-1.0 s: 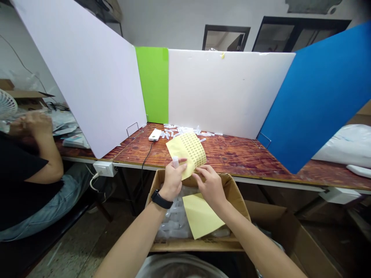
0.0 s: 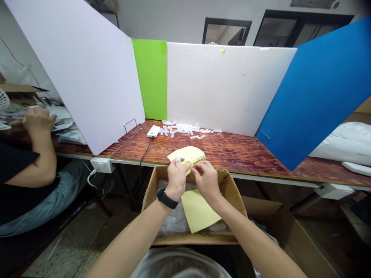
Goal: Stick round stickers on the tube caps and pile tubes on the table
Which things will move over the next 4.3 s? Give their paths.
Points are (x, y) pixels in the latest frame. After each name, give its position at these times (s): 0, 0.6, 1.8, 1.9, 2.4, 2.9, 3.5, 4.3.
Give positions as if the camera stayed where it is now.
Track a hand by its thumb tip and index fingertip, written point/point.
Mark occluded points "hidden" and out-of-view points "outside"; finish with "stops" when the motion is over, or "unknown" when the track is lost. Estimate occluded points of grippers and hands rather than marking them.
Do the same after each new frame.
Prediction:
yellow sheet of round stickers: (187, 155) (187, 156) (182, 145) (181, 144) (179, 141) (177, 142) (167, 145) (172, 155)
small translucent capped tube: (178, 161) (180, 160) (192, 166) (192, 166) (192, 166) (192, 168) (198, 175) hidden
left hand: (190, 163)/(184, 160) (190, 164)/(186, 160) (190, 166)/(193, 161) (188, 166)/(193, 161) (187, 164)/(191, 158) (189, 166)/(191, 158) (184, 162)/(180, 150) (172, 157)/(175, 153)
right hand: (194, 168)/(192, 168) (195, 168)/(195, 168) (199, 165)/(199, 169) (198, 165)/(198, 169) (198, 164)/(196, 164) (197, 166)/(195, 164) (201, 174)/(199, 173) (203, 165)/(200, 167)

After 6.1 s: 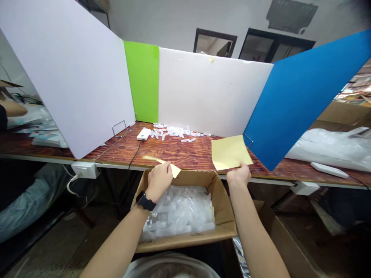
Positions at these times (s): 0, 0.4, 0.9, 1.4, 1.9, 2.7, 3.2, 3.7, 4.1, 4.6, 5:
yellow sheet of round stickers: (164, 164) (172, 167) (180, 145) (166, 156) (168, 157) (169, 156) (169, 160) stops
blank yellow backing sheet: (230, 152) (202, 186) (195, 198) (179, 233) (174, 237) (178, 235) (172, 239) (177, 241) (185, 238) (169, 257) (161, 250)
left hand: (170, 166)/(172, 166) (173, 166)/(174, 170) (169, 163)/(178, 156) (170, 165)/(177, 161) (172, 167)/(179, 164) (173, 168)/(181, 166) (173, 168)/(180, 166) (172, 168)/(179, 165) (174, 168)/(181, 166) (172, 170)/(178, 166) (171, 169)/(177, 165)
right hand: (239, 160)/(241, 156) (224, 195)/(217, 193) (212, 197)/(197, 193) (192, 232)/(195, 237) (172, 232)/(168, 245) (164, 231)/(160, 246) (158, 237)/(153, 252) (158, 238)/(162, 248) (160, 237)/(161, 251) (153, 246)/(159, 259) (157, 241)/(169, 248)

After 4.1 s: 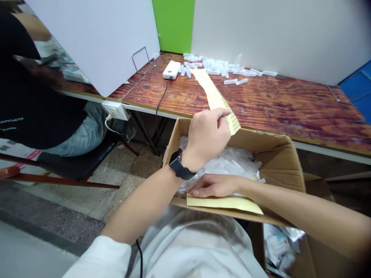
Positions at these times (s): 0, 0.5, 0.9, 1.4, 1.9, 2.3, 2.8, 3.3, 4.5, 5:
yellow sheet of round stickers: (216, 99) (212, 102) (212, 102) (241, 81) (214, 102) (215, 104) (218, 102) (240, 105) (274, 123) (225, 91)
blank yellow backing sheet: (224, 203) (200, 205) (193, 198) (199, 194) stops
bunch of white-capped tubes: hidden hidden hidden hidden hidden (215, 147) (212, 157) (246, 136) (258, 133) (196, 105)
left hand: (222, 118)/(233, 115) (219, 120)/(229, 115) (217, 118)/(228, 113) (217, 114)/(229, 110) (206, 117)/(213, 111) (207, 117)/(215, 110) (208, 120)/(216, 113) (218, 133)/(231, 127) (277, 136)/(270, 144) (223, 103)/(215, 101)
right hand: (194, 193)/(193, 201) (185, 193)/(189, 200) (189, 191)/(199, 196) (207, 172)/(205, 167) (212, 162)/(206, 159) (208, 149)/(213, 156) (213, 151)/(212, 150) (259, 118)/(242, 124) (304, 122)/(271, 120) (211, 171)/(205, 164)

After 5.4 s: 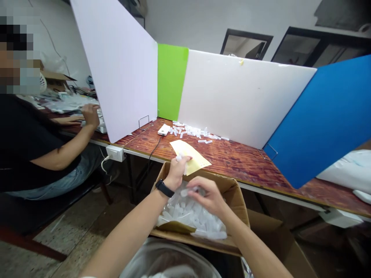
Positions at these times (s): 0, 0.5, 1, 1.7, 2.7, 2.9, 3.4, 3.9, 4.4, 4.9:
yellow sheet of round stickers: (190, 157) (199, 152) (191, 151) (208, 160) (207, 179) (210, 185) (206, 185) stops
bunch of white-capped tubes: (179, 158) (188, 159) (181, 156) (197, 170) (194, 164) (195, 165) (200, 171) (200, 171) (199, 169) (198, 168)
left hand: (191, 158)/(191, 157) (199, 162)/(197, 160) (192, 163)/(190, 161) (208, 178)/(205, 178) (202, 172)/(200, 168) (204, 173)/(200, 169) (204, 176)/(203, 174) (204, 175)/(204, 173) (202, 175)/(200, 174) (202, 174)/(200, 172)
right hand: (192, 190)/(190, 188) (198, 178)/(196, 178) (190, 202)/(187, 200) (219, 168)/(223, 157) (212, 172)/(214, 163) (207, 174)/(205, 170) (208, 174)/(206, 174) stops

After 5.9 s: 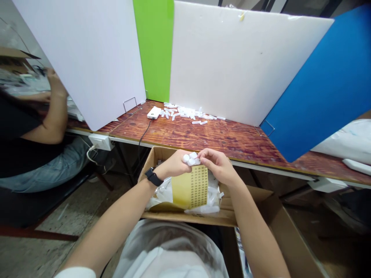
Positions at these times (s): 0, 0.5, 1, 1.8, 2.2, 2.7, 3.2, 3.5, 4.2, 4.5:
yellow sheet of round stickers: (190, 186) (189, 186) (190, 184) (200, 172) (195, 165) (194, 165) (195, 167) (196, 170) (191, 181) (190, 181)
bunch of white-capped tubes: (191, 159) (191, 158) (190, 157) (180, 147) (182, 148) (185, 151) (185, 149) (184, 150) (190, 159) (191, 160)
left hand: (190, 169)/(188, 165) (190, 167)/(187, 165) (189, 167)/(191, 165) (193, 157)/(189, 151) (194, 157)/(189, 151) (194, 158)/(191, 152) (193, 158)/(191, 152) (192, 160)/(191, 154) (190, 166)/(188, 165) (188, 166)/(188, 166)
right hand: (201, 158)/(202, 162) (198, 159)/(199, 161) (197, 155)/(196, 156) (197, 158)/(196, 153) (195, 157)/(191, 157) (196, 158)/(194, 158) (196, 158)/(194, 161) (200, 157)/(198, 159) stops

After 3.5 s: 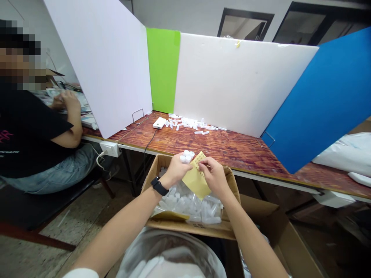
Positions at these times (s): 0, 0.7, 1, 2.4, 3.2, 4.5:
yellow sheet of round stickers: (197, 177) (193, 187) (192, 187) (194, 190) (201, 164) (199, 165)
bunch of white-capped tubes: (187, 158) (192, 166) (193, 167) (196, 171) (183, 153) (182, 153)
left hand: (193, 167)/(193, 161) (192, 172)/(190, 171) (190, 173)/(190, 172) (193, 177)/(193, 175) (193, 163)/(189, 158) (191, 163)/(188, 159)

